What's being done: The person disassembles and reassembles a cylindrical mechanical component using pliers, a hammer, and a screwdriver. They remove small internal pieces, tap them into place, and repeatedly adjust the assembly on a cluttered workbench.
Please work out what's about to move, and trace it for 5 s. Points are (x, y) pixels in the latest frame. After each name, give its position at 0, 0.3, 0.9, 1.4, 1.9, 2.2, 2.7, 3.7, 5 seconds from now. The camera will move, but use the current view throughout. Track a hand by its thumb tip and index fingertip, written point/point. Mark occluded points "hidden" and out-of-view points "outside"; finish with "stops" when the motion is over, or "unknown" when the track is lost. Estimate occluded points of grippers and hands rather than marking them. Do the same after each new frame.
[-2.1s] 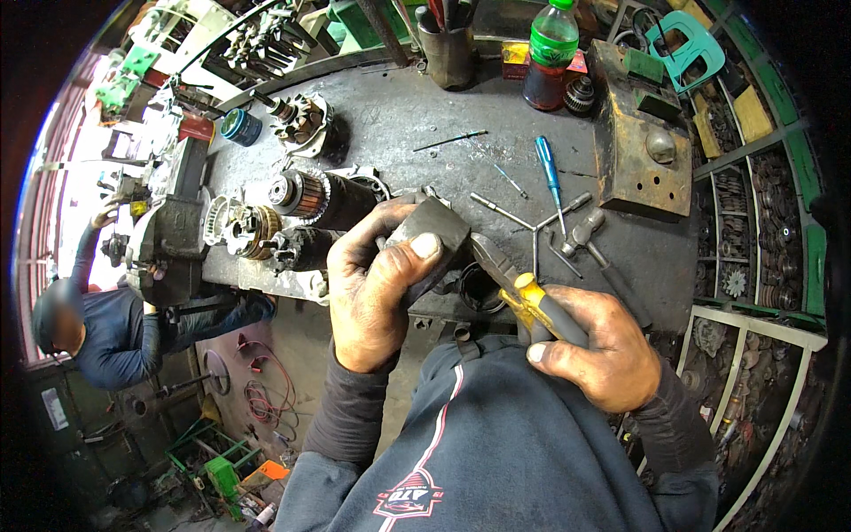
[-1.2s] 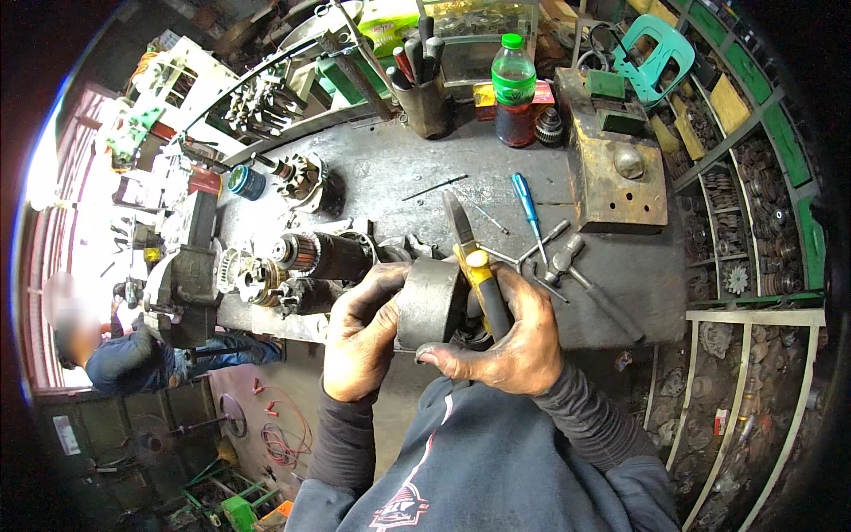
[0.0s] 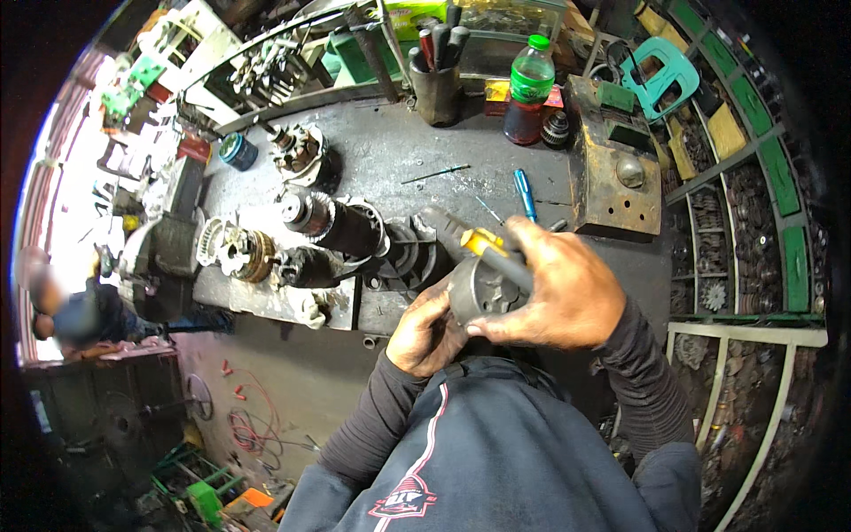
round metal end cap with brush holder: (484, 293) (476, 293) (462, 287) (410, 269) (388, 266) (387, 269) (387, 270) (408, 257) (283, 228)
yellow-handled cutting pliers: (476, 241) (486, 238) (495, 248) (510, 300) (481, 315) (480, 313) (478, 312) (487, 294) (427, 207)
left hand: (449, 289)/(480, 268) (449, 297)/(473, 277) (410, 286)/(448, 268) (392, 281)/(408, 248) (394, 303)/(390, 243) (394, 307)/(386, 246) (396, 304)/(388, 249) (419, 277)/(403, 243) (261, 238)/(276, 225)
right hand: (479, 326)/(512, 241) (471, 327)/(510, 224) (449, 318)/(500, 245) (492, 344)/(512, 320) (474, 363)/(488, 324) (474, 363)/(492, 323) (473, 364)/(491, 327) (501, 335)/(497, 299) (411, 229)/(430, 216)

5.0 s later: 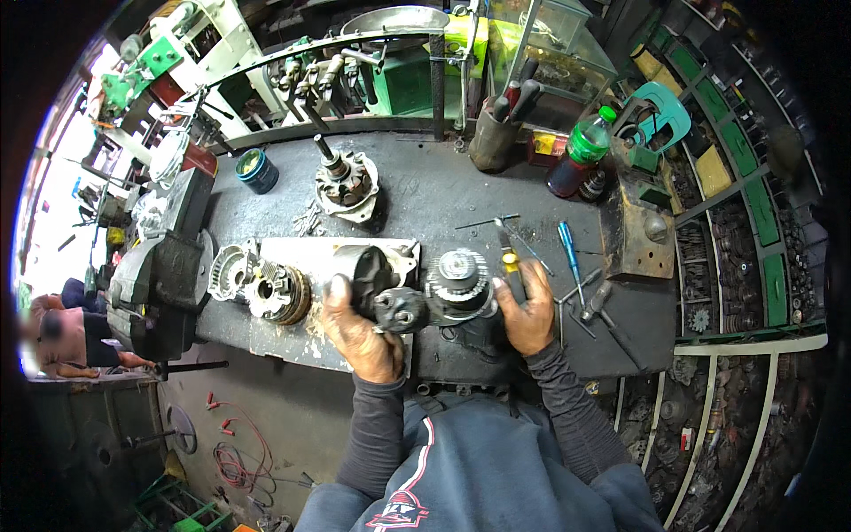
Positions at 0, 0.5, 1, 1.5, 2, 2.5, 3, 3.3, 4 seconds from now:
round metal end cap with brush holder: (362, 274) (380, 231) (277, 270) (557, 317) (572, 296) stops
yellow-handled cutting pliers: (511, 261) (519, 277) (601, 328) (623, 351) (604, 363) stops
left hand: (338, 284)/(348, 268) (345, 224)/(372, 207) (216, 291)/(239, 235) (538, 288)/(558, 290) (550, 277)/(567, 268) (561, 288)/(573, 268) (566, 292)/(571, 263) (567, 279)/(570, 262) (565, 294)/(559, 262)
right hand: (496, 281)/(511, 269) (500, 294)/(515, 288) (587, 342)/(587, 337) (618, 385)/(606, 377) (622, 404)/(582, 387) (623, 401)/(593, 401) (623, 398)/(589, 393) stops

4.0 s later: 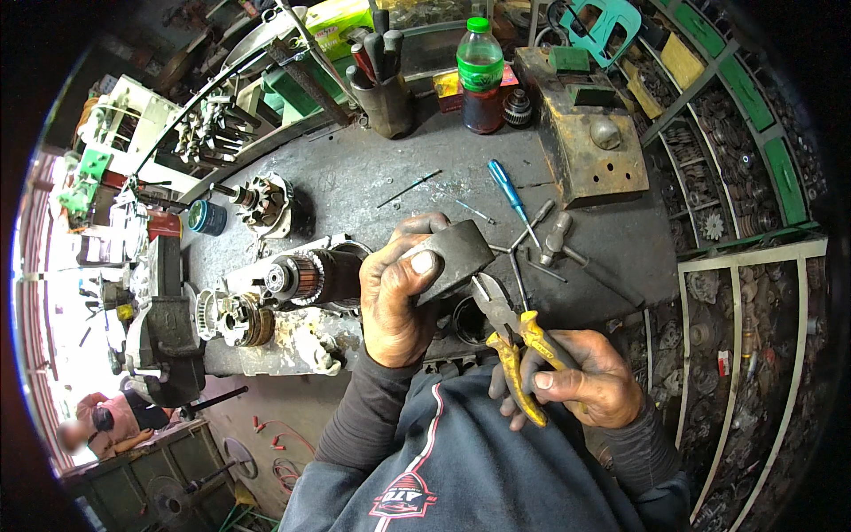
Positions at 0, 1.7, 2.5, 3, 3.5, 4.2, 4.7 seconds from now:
round metal end cap with brush holder: (451, 259) (499, 337) (504, 316) (555, 275) (548, 283) stops
yellow-handled cutting pliers: (512, 332) (568, 291) (564, 288) (578, 259) (569, 265) (571, 278) (571, 278)
cylindrical motor armature: (302, 277) (302, 277) (302, 277) (302, 277) (310, 276) (326, 270) (188, 249)
ball-peen hammer: (585, 263) (585, 263) (585, 263) (585, 263) (585, 263) (590, 260) (562, 206)
left hand: (411, 269)/(438, 221) (489, 374)/(494, 329) (489, 359)/(493, 332) (329, 329)/(239, 296) (349, 297)/(284, 249) (359, 289)/(317, 249) (162, 235)/(170, 213)
right hand: (540, 380)/(507, 375) (535, 349)/(552, 335) (537, 322)/(548, 326) (567, 273)/(574, 269) (566, 283)/(579, 280) (596, 275)/(605, 251) (569, 231)/(583, 214)

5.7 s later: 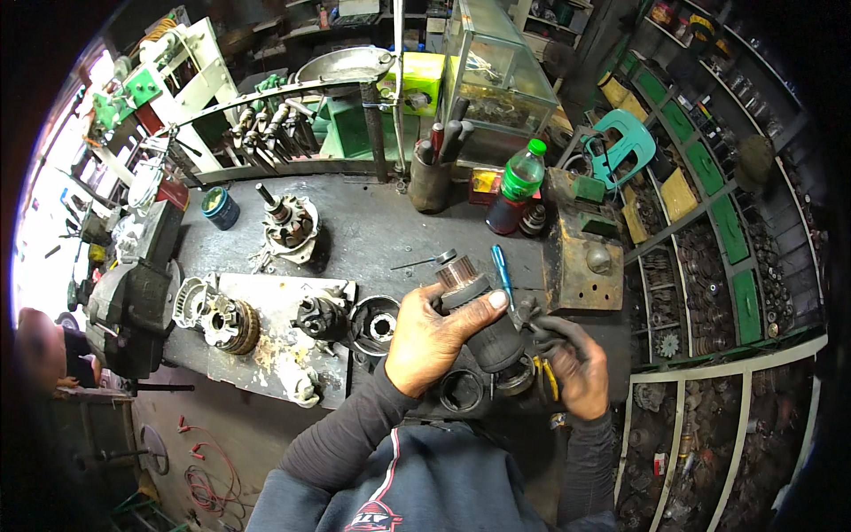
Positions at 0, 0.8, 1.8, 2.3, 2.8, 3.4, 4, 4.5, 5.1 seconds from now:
cylindrical motor armature: (484, 322) (514, 329) (523, 318) (525, 340) (522, 348) (531, 344) (532, 345) (530, 328) (526, 280)
left hand: (498, 303)/(493, 301) (375, 331)/(387, 299) (338, 364)/(334, 331) (253, 335)/(253, 312) (258, 326)/(261, 309) (261, 323)/(251, 290) (322, 348)/(295, 304) (354, 363)/(323, 300) (360, 320)/(341, 303)
right hand: (542, 357)/(548, 326) (525, 358)/(517, 331) (506, 354)/(548, 319) (533, 375)/(521, 332) (547, 373)/(498, 345) (566, 355)/(502, 342) (570, 356)/(503, 346) (545, 338)/(520, 333) (522, 298)/(546, 290)

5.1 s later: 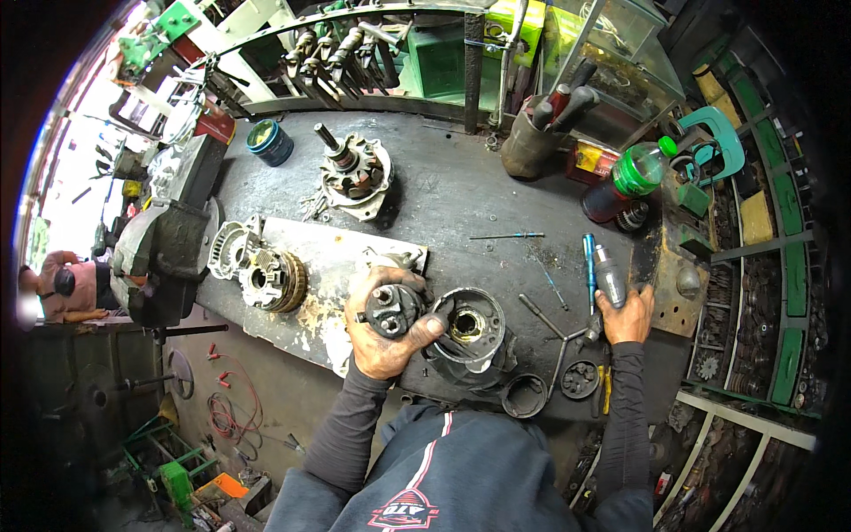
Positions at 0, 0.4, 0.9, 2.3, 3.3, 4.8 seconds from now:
round metal end cap with brush holder: (580, 379) (580, 379) (580, 379) (580, 379) (588, 385) (569, 438)
cylindrical motor armature: (610, 279) (618, 279) (624, 290) stops
starter motor housing with solenoid: (457, 327) (449, 337) (433, 314) (464, 192) (489, 231) (489, 231)
left hand: (441, 323)/(415, 288) (420, 363)/(407, 296) (367, 307)/(373, 265) (432, 141)/(431, 163) (537, 411)/(556, 350) (559, 420)/(565, 406)
right hand: (601, 298)/(626, 294) (619, 286)/(640, 273) (631, 309)/(647, 294) (652, 368)/(659, 361) (566, 406)/(614, 370) (541, 468)/(596, 407)

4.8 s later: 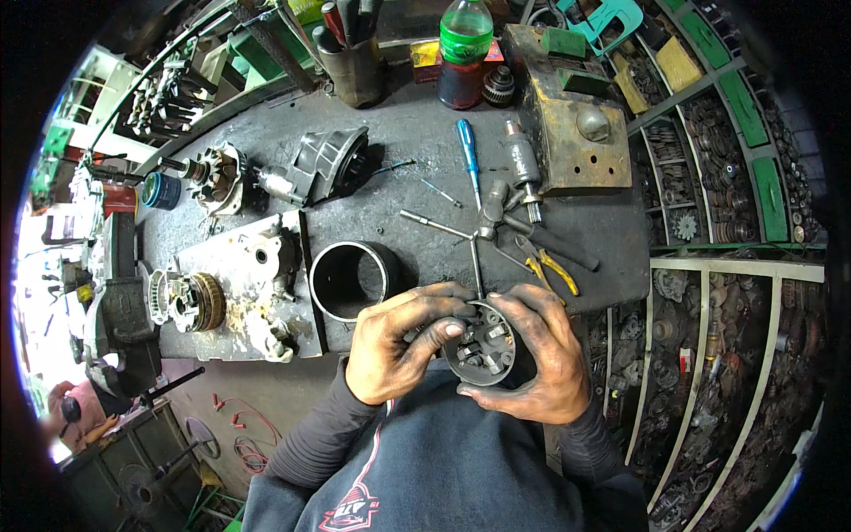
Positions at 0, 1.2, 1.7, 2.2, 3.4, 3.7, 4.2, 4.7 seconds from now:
round metal end cap with brush holder: (483, 344) (502, 339) (508, 315) (509, 327) (459, 335) (458, 331) (450, 330) (437, 335)
yellow-handled cutting pliers: (541, 262) (541, 262) (541, 262) (541, 262) (539, 260) (538, 260) (539, 262) (541, 293)
left hand: (458, 326)/(461, 308) (472, 317)/(463, 291) (455, 342)/(459, 319) (469, 335)/(456, 278) (412, 361)/(453, 290) (411, 360)/(450, 294) (408, 358)/(437, 295) (398, 380)/(424, 284)
right hand: (474, 390)/(496, 295) (483, 389)/(516, 293) (494, 362)/(527, 278) (494, 379)/(527, 284) (544, 282)/(561, 261) (540, 278)/(555, 256) (540, 280)/(560, 261) (538, 307)/(536, 294)

